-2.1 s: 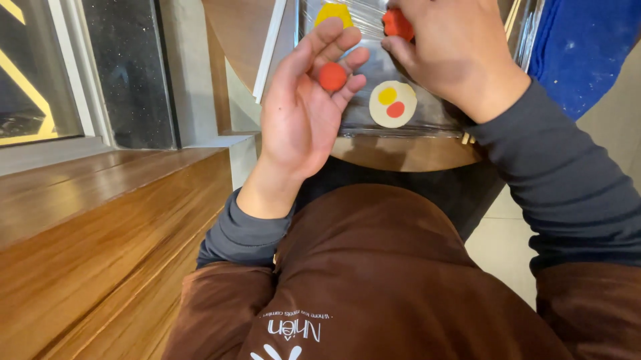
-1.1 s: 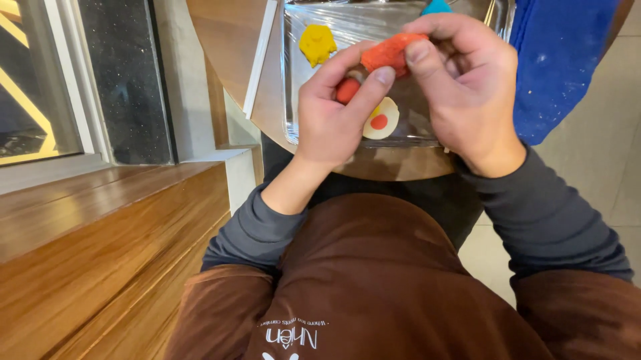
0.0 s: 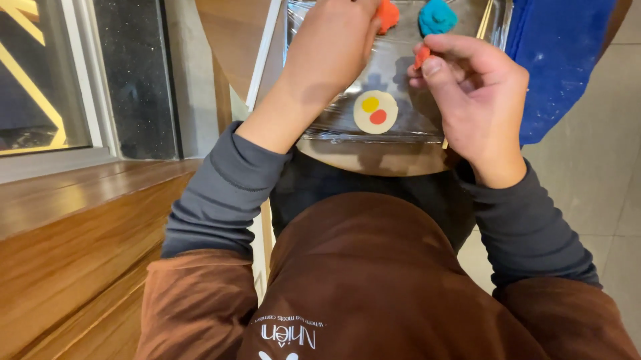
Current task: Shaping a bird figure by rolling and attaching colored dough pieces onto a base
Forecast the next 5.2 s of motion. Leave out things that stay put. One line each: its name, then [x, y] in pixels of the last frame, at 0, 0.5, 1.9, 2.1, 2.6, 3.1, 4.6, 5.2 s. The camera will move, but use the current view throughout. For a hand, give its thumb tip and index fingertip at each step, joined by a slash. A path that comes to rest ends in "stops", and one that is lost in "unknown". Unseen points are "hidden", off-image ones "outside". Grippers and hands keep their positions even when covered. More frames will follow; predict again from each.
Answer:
red dough ball: hidden [378, 105] [397, 101] [404, 114] [394, 143] hidden [352, 144] [329, 170]
red dough lump: [386, 15] [372, 16] stops
left hand: [373, 17]/[372, 10] [375, 82]/[393, 46] [383, 95]/[396, 80] [385, 103]/[407, 89] [390, 101]/[412, 89] [309, 68]/[365, 41] [343, 141]/[352, 68] [282, 146]/[308, 51]
right hand: [427, 60]/[427, 43] [368, 106]/[376, 86] [407, 134]/[403, 73] [406, 115]/[405, 89] [412, 166]/[411, 74] [324, 172]/[330, 56] [343, 191]/[322, 78] [311, 207]/[289, 120]

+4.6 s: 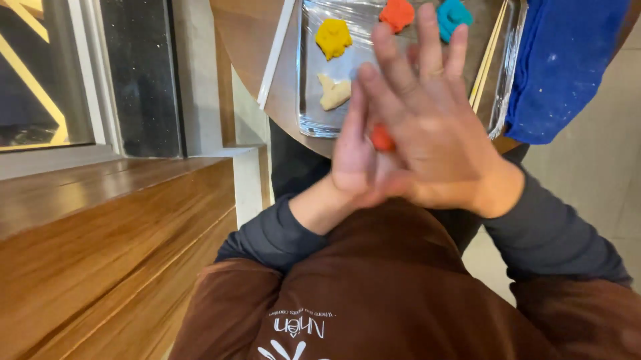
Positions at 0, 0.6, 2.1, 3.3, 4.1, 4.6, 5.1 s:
red dough ball: [382, 138] [360, 164] [457, 134] [431, 131] [436, 182] [403, 117] [408, 126]
cream dough disc with yellow and red dots: hidden hidden [415, 99] [448, 115] [447, 164] [417, 106] [426, 117]
left hand: [372, 136]/[380, 62] [313, 139]/[342, 43] [410, 105]/[402, 100] [430, 148]/[434, 96] [435, 182]/[440, 145] [417, 113]/[433, 82] [397, 98]/[427, 86]
right hand: [374, 186]/[356, 70] [342, 201]/[319, 113] [453, 151]/[463, 120] [545, 130]/[509, 125] [442, 177]/[468, 156] [416, 134]/[424, 105] [413, 129]/[423, 105]

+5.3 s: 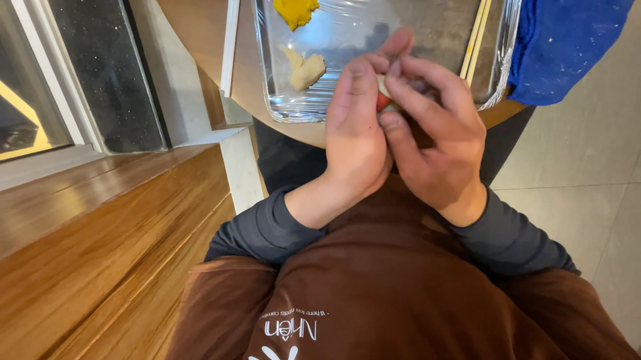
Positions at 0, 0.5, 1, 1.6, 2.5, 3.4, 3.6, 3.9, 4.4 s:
red dough ball: [383, 101] [400, 99] [391, 118] [391, 122] [391, 129] [406, 115] [400, 125] [395, 144] [375, 173]
cream dough disc with yellow and red dots: [385, 87] [391, 78] [397, 100] [414, 155] [400, 111] [420, 113] [411, 109] [390, 129] [374, 159]
left hand: [365, 69]/[395, 68] [387, 88]/[403, 46] [369, 77]/[423, 74] [428, 171]/[407, 88] [380, 81]/[444, 67] [401, 79]/[438, 46] [396, 77]/[435, 52] [376, 87]/[431, 66] [342, 114]/[412, 97]
right hand: [392, 107]/[393, 77] [407, 102]/[410, 75] [401, 112]/[400, 95] [424, 168]/[445, 165] [402, 128]/[407, 114] [401, 119]/[414, 93] [400, 125]/[414, 106] [387, 137]/[393, 124] [374, 167]/[383, 158]

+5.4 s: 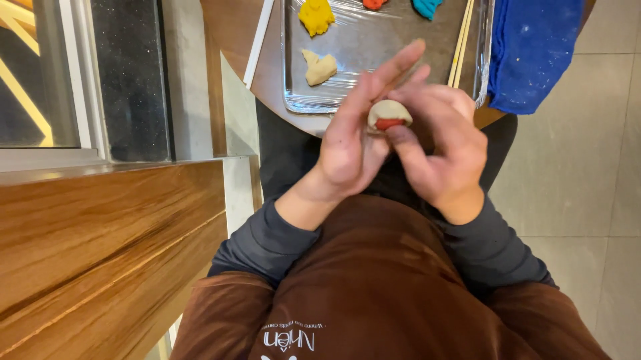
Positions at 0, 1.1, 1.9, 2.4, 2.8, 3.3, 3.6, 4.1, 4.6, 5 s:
red dough ball: [390, 123] [382, 123] [367, 118] [367, 120] [366, 122] [369, 123] [365, 118] [373, 120] [386, 127] hidden
cream dough disc with yellow and red dots: [389, 111] [388, 111] [369, 104] [380, 113] [368, 106] [372, 108] [365, 103] [381, 102] [386, 112] [399, 109]
left hand: [364, 75]/[416, 51] [374, 73]/[414, 65] [349, 63]/[394, 55] [370, 71]/[410, 69] [346, 70]/[394, 58] [358, 70]/[395, 68] [335, 69]/[386, 61] [368, 84]/[393, 70] [367, 95]/[400, 66] [385, 100]/[408, 67]
right hand: [390, 120]/[402, 96] [389, 119]/[387, 102] [377, 124]/[390, 96] [380, 123]/[366, 114] [379, 127]/[375, 107] [378, 132]/[376, 104] [373, 125]/[376, 104] [385, 113]/[378, 108] [387, 119]/[398, 93] [393, 113]/[389, 112]

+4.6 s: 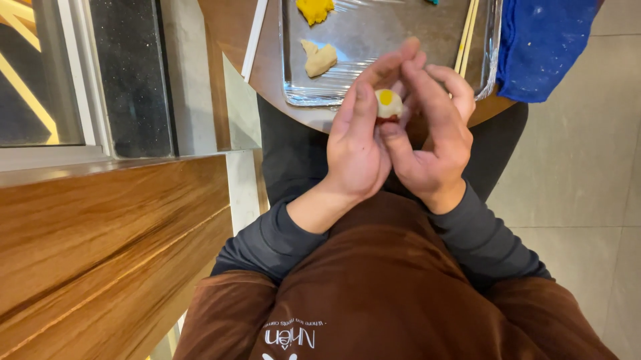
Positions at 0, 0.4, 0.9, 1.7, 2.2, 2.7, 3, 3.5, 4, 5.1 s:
red dough ball: [388, 120] hidden hidden [376, 124] [373, 123] [369, 122] [369, 120] [369, 118] [368, 125] [371, 114]
cream dough disc with yellow and red dots: [388, 104] [401, 101] [390, 100] [377, 112] [360, 106] [370, 109] [368, 107] [364, 107] [374, 114] [375, 100]
left hand: [367, 87]/[402, 54] [386, 92]/[411, 55] [376, 91]/[400, 55] [355, 80]/[386, 55] [344, 67]/[386, 64] [340, 74]/[393, 58] [342, 80]/[389, 55] [339, 81]/[385, 56] [363, 79]/[400, 70] [359, 74]/[395, 65]
right hand: [388, 112]/[400, 83] [394, 104]/[391, 104] [403, 102]/[400, 101] [379, 129]/[384, 97] [369, 144]/[359, 103] [374, 111]/[373, 101] [378, 116]/[374, 96] [377, 119]/[367, 99] [372, 120]/[379, 106] [382, 113]/[377, 89]

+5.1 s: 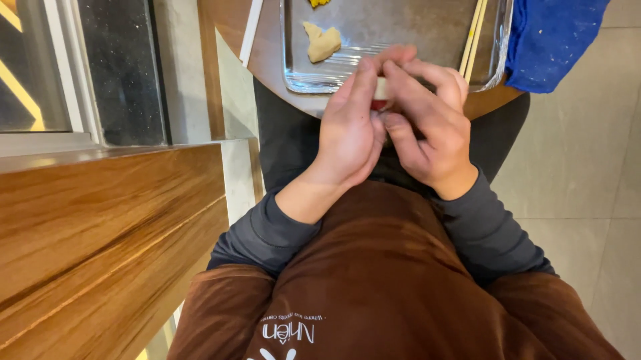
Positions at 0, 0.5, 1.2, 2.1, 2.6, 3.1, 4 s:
red dough ball: [379, 104] [386, 104] hidden [383, 109] [384, 108] [384, 108] [385, 115]
left hand: [367, 61]/[404, 52] [363, 57]/[403, 40] [368, 61]/[406, 47] [366, 60]/[414, 45] [371, 60]/[418, 59] [368, 56]/[408, 54] [358, 61]/[421, 45]
right hand: [390, 103]/[386, 78] [389, 98]/[396, 74] [389, 93]/[391, 81] [389, 101]/[396, 85] [387, 119]/[378, 98] [389, 106]/[394, 86] [392, 104]/[400, 101]

